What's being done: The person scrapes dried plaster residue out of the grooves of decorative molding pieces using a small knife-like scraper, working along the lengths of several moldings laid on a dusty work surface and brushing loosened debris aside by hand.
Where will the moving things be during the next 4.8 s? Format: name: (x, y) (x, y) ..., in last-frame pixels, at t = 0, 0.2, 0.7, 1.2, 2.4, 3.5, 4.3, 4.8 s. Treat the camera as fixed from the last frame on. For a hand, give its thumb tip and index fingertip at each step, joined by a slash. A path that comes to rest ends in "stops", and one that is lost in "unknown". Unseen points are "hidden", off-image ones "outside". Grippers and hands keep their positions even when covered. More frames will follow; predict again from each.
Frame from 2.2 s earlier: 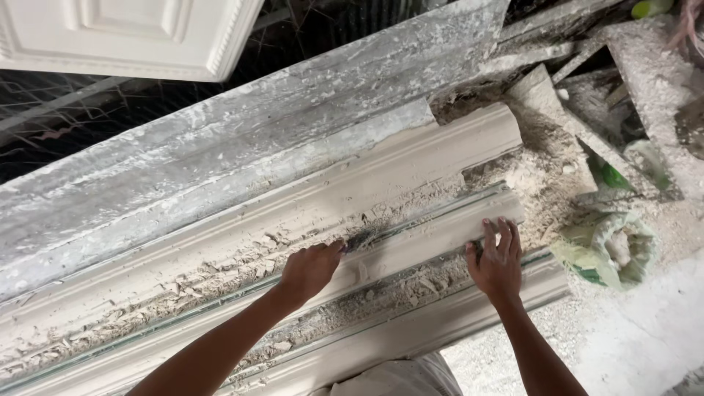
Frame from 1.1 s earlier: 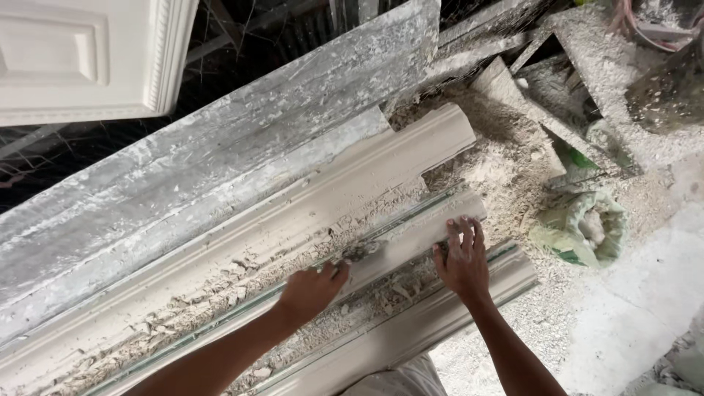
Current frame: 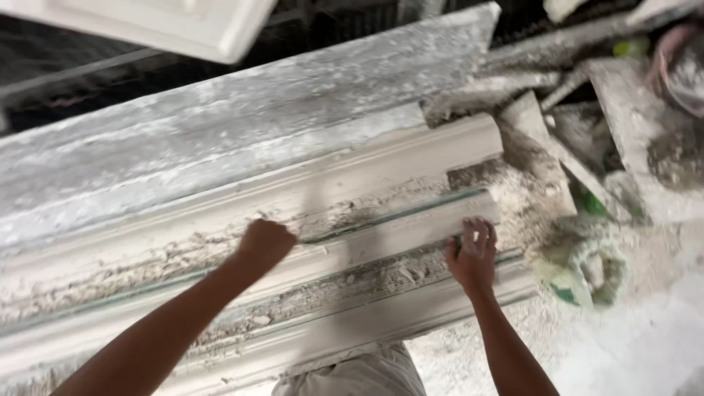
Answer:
small metal scraper with purple handle: (301, 241) (257, 256) outside outside outside outside outside outside
left hand: (278, 246)/(278, 247) (244, 280)/(243, 251) outside outside outside outside outside outside
right hand: (455, 238)/(466, 221) (446, 243)/(451, 225) (154, 380)/(161, 375) outside outside outside outside/(38, 379) outside/(30, 382)

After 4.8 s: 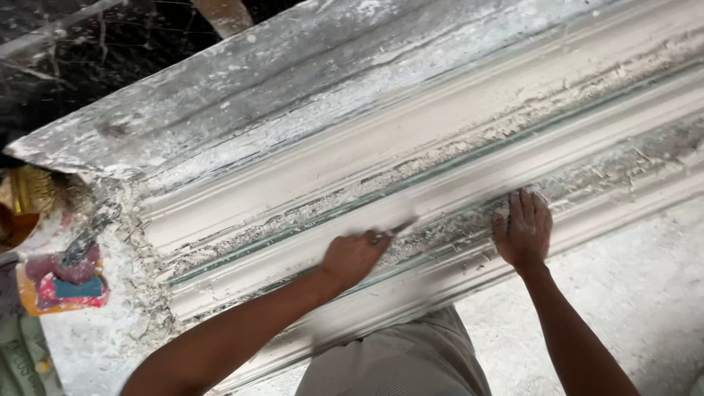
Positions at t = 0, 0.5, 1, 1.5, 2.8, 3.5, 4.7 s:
small metal scraper with purple handle: (392, 232) (459, 197) (497, 175) (527, 164) (584, 134) (656, 113) outside
left hand: (371, 250)/(388, 232) (440, 208)/(451, 198) (471, 189)/(483, 174) (507, 181)/(517, 162) (566, 148)/(570, 135) (644, 126)/(640, 114) outside
right hand: (499, 215)/(515, 194) (499, 214)/(515, 193) (580, 179)/(591, 157) (610, 155)/(616, 141) outside outside outside

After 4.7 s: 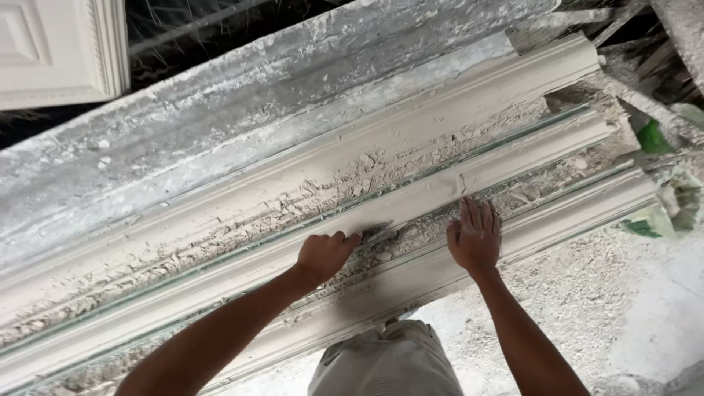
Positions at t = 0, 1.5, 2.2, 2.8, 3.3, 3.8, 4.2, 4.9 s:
small metal scraper with purple handle: (367, 233) (396, 231) (580, 156) (439, 271) outside outside outside outside
left hand: (340, 253)/(353, 238) (366, 253)/(378, 235) (576, 181)/(574, 162) (444, 284)/(433, 266) outside outside outside outside
right hand: (454, 223)/(464, 200) (460, 230)/(469, 208) (564, 189)/(578, 180) (567, 167)/(595, 153) (346, 272)/(342, 264) (194, 384)/(194, 379) outside outside

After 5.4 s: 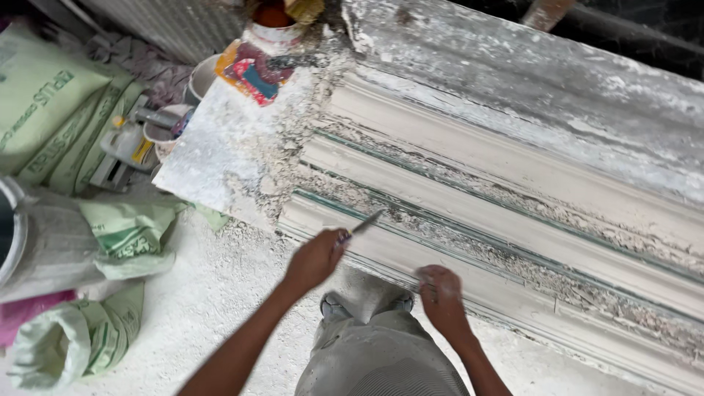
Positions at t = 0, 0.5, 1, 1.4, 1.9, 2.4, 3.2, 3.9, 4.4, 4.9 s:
small metal scraper with purple handle: (356, 230) (399, 229) (351, 226) (417, 255) (494, 284) (427, 245) (367, 221) (411, 242) (468, 267) (536, 287)
left hand: (344, 245)/(344, 235) (388, 235)/(396, 229) (327, 224)/(352, 227) (397, 255)/(411, 255) (478, 286)/(482, 282) (416, 244)/(423, 238) (350, 210)/(363, 207) (393, 234)/(399, 231) (451, 253)/(456, 253) (524, 281)/(524, 280)
right hand: (421, 284)/(421, 271) (487, 316)/(533, 318) (487, 316)/(542, 327) (490, 318)/(546, 327) (492, 320)/(547, 330) (487, 322)/(541, 329) (494, 326)/(547, 335) (491, 333)/(542, 339) (489, 334)/(540, 340) (487, 329)/(535, 333)

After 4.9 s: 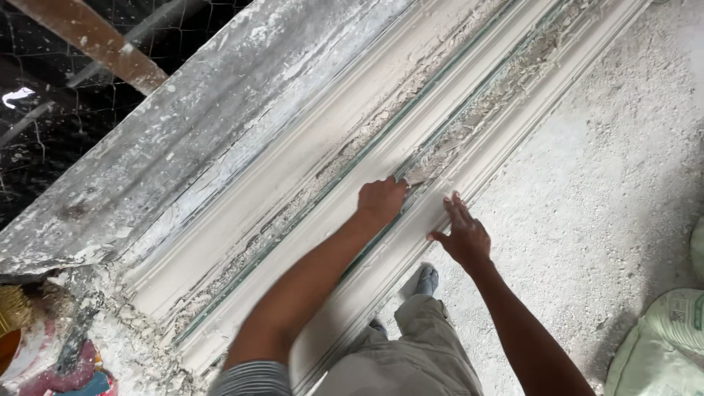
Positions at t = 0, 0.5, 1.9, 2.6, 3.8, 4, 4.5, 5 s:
small metal scraper with purple handle: (408, 185) (368, 228) (442, 146) (485, 131) (455, 146) (490, 116) (488, 117) (555, 43)
left hand: (399, 194)/(399, 190) (368, 241)/(365, 223) (438, 164)/(427, 162) (475, 152)/(470, 152) (444, 170)/(445, 144) (479, 136)/(490, 114) (468, 142)/(474, 119) (546, 52)/(542, 46)
right hand: (430, 237)/(448, 198) (457, 211)/(463, 183) (470, 168)/(498, 129) (472, 171)/(499, 135) (537, 85)/(563, 57) (534, 88)/(561, 62) (542, 89)/(563, 57) (546, 84)/(564, 60)

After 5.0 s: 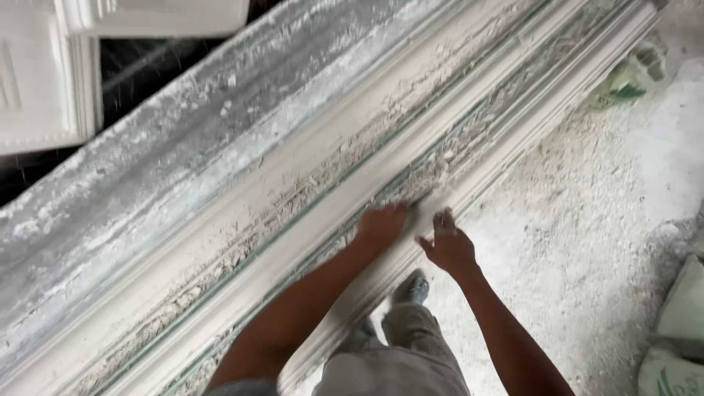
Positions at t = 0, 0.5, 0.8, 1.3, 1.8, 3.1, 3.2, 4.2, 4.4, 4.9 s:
small metal scraper with purple handle: (412, 207) (401, 202) (438, 175) (455, 168) (438, 192) (414, 187) (405, 198) (488, 116) (487, 120) (470, 142)
left hand: (401, 217)/(402, 206) (397, 208)/(389, 214) (424, 195)/(424, 180) (437, 184)/(437, 176) (428, 208)/(431, 191) (417, 192)/(406, 187) (406, 202)/(395, 199) (478, 128)/(480, 118) (484, 133)/(481, 122) (465, 150)/(460, 146)
right hand: (416, 238)/(440, 211) (434, 227)/(461, 200) (483, 180)/(506, 149) (483, 174)/(512, 137) (486, 169)/(514, 135) (522, 135)/(547, 96) (521, 137)/(546, 98) (535, 129)/(559, 88) (536, 129)/(559, 89) (535, 134)/(558, 95)

